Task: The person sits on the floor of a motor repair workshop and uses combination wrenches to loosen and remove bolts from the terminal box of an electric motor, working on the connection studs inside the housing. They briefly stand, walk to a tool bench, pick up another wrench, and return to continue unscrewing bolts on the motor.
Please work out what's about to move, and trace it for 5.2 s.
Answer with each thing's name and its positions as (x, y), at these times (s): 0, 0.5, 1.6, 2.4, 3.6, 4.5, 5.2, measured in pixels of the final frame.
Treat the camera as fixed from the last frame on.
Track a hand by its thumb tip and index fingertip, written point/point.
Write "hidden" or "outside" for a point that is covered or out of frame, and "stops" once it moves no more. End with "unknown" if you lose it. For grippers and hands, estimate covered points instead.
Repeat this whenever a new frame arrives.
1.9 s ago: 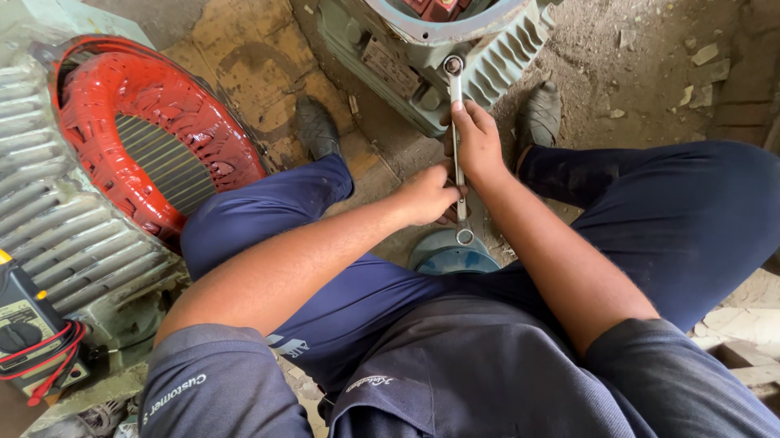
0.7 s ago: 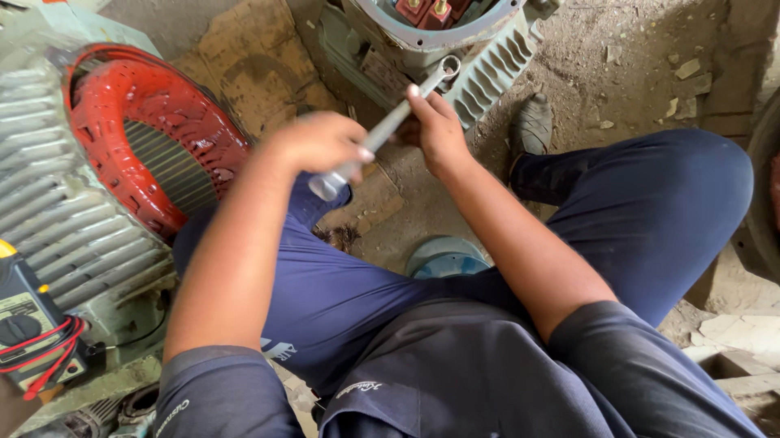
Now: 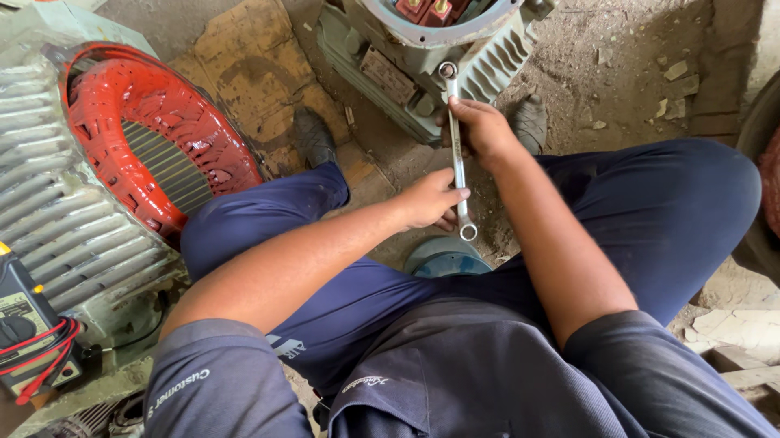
silver double-ended ring wrench: (457, 151) (389, 126) (450, 151) (462, 167) (383, 117) (461, 156) (365, 85)
left hand: (464, 191)/(463, 190) (369, 158)/(354, 163) (457, 197)/(457, 204) (468, 205)/(464, 226) (346, 156)/(344, 154) (468, 200)/(466, 218) (343, 107)/(311, 99)
right hand: (453, 99)/(441, 121) (424, 82)/(408, 97) (453, 96)/(441, 126) (462, 114)/(453, 139) (412, 84)/(397, 94) (461, 107)/(454, 130) (417, 69)/(405, 85)

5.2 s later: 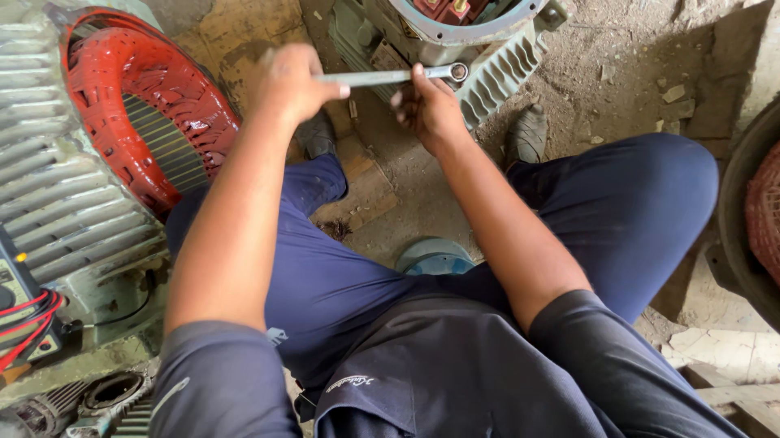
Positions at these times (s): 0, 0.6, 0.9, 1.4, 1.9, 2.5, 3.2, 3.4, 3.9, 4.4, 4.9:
silver double-ended ring wrench: (368, 78) (394, 116) (456, 143) (476, 147) (477, 149) (462, 154) (387, 118) (402, 136) (469, 149) (467, 154) (445, 155)
left hand: (346, 98)/(315, 88) (360, 163)/(353, 160) (461, 194)/(456, 209) (490, 178)/(489, 198) (491, 193)/(494, 197) (468, 203)/(464, 208) (357, 149)/(345, 153) (370, 186)/(366, 182) (476, 197)/(476, 202) (476, 188)/(477, 196) (448, 191)/(439, 205)
right hand: (420, 65)/(407, 81) (430, 74)/(414, 94) (461, 88)/(449, 113) (467, 93)/(463, 126) (474, 99)/(465, 121) (469, 102)/(458, 124) (428, 84)/(410, 97) (429, 90)/(414, 105) (468, 90)/(448, 117) (464, 100)/(455, 114) (460, 100)/(447, 119)

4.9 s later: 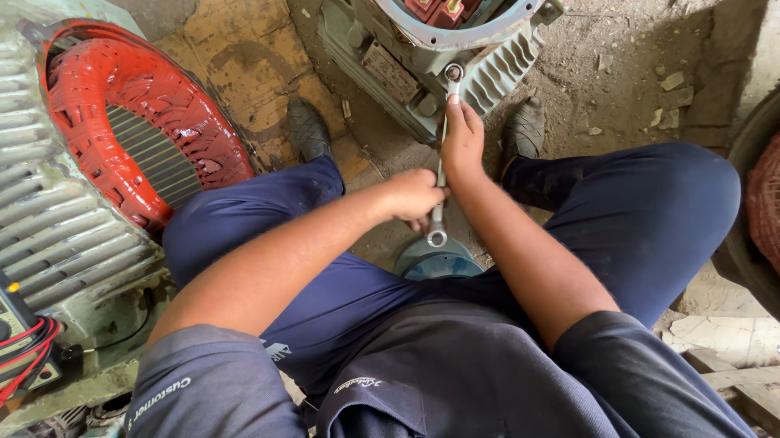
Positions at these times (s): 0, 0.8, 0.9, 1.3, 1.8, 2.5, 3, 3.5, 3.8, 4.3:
silver double-ended ring wrench: (442, 156) (431, 146) (431, 147) (429, 145) (429, 145) (361, 95) (302, 51) (302, 42) (303, 44) (368, 153)
left hand: (447, 190)/(438, 204) (425, 179)/(422, 188) (424, 173)/(420, 180) (402, 61)/(378, 25) (433, 54)/(416, 6) (442, 52)/(430, 10) (411, 81)/(424, 8) (424, 94)/(447, 25) (413, 90)/(456, 13) (384, 39)/(351, 7)
right hand: (455, 98)/(442, 117) (430, 190)/(437, 201) (417, 203)/(418, 217) (404, 194)/(407, 209) (400, 193)/(414, 212) (416, 136)/(429, 128) (340, 160)/(354, 139) (339, 132)/(348, 116) (341, 132)/(347, 120) (402, 198)/(394, 190)

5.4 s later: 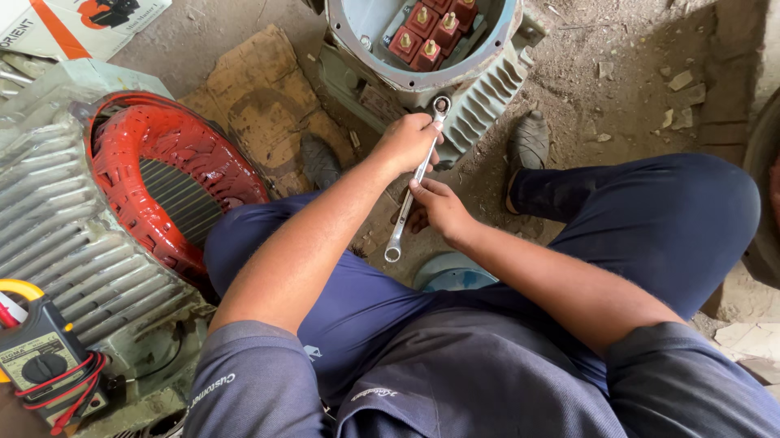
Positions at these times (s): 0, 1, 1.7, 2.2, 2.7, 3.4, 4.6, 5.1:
silver double-ended ring wrench: (417, 178) (390, 166) (379, 162) (343, 169) (303, 145) (364, 142) (429, 196) (431, 171)
left hand: (438, 123)/(435, 141) (430, 125)/(419, 149) (412, 152)/(412, 165) (433, 107)/(418, 63) (441, 104)/(417, 77) (386, 134)/(366, 134) (415, 131)/(420, 132) (437, 152)/(434, 161)
right hand: (414, 180)/(406, 193) (371, 224)/(382, 225) (360, 216)/(376, 202) (352, 238)/(359, 211) (315, 159)/(319, 150) (336, 169)/(330, 151) (432, 216)/(440, 218) (420, 219)/(426, 228)

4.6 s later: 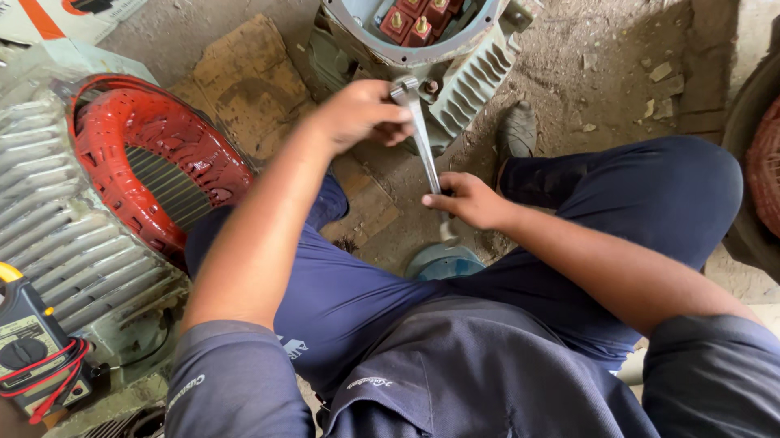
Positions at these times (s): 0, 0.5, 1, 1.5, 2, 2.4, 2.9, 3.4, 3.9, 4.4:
silver double-ended ring wrench: (427, 156) (424, 171) (422, 179) (405, 177) (388, 173) (393, 178) (392, 172) (393, 163) (399, 154) (395, 144)
left hand: (407, 114)/(412, 115) (428, 137)/(425, 147) (437, 126)/(433, 139) (432, 128)/(422, 147) (422, 125)/(405, 145) (428, 121)/(414, 141) (429, 120)/(413, 138) (390, 131)/(361, 132) (441, 76)/(402, 39) (441, 68)/(403, 37)
right hand: (424, 201)/(432, 204) (412, 205)/(418, 215) (413, 202)/(418, 221) (393, 190)/(393, 219) (376, 195)/(374, 213) (396, 175)/(391, 190) (379, 194)/(386, 207) (373, 188)/(387, 206) (363, 194)/(368, 212) (356, 184)/(361, 201)

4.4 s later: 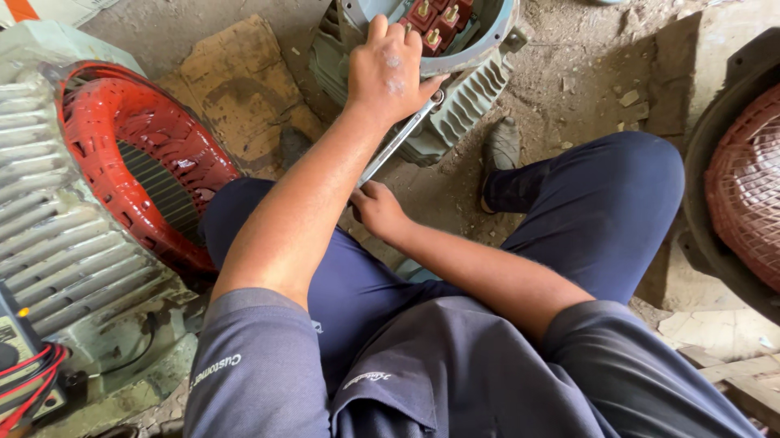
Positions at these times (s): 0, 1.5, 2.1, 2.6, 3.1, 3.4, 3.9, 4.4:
silver double-ended ring wrench: (390, 150) (380, 140) (435, 106) (418, 108) (401, 103) (377, 117) (376, 121) (503, 134)
left hand: (441, 79)/(406, 47) (444, 79)/(412, 56) (453, 84)/(415, 56) (444, 78)/(414, 54) (421, 87)/(408, 46) (398, 105)/(383, 64) (374, 122)/(372, 128) (452, 71)/(439, 58)
right hand: (350, 188)/(354, 205) (340, 167)/(334, 168) (327, 175)/(331, 162) (327, 162)/(324, 159) (319, 147)/(311, 145) (315, 148)/(309, 153) (326, 158)/(325, 164) (499, 137)/(492, 133)

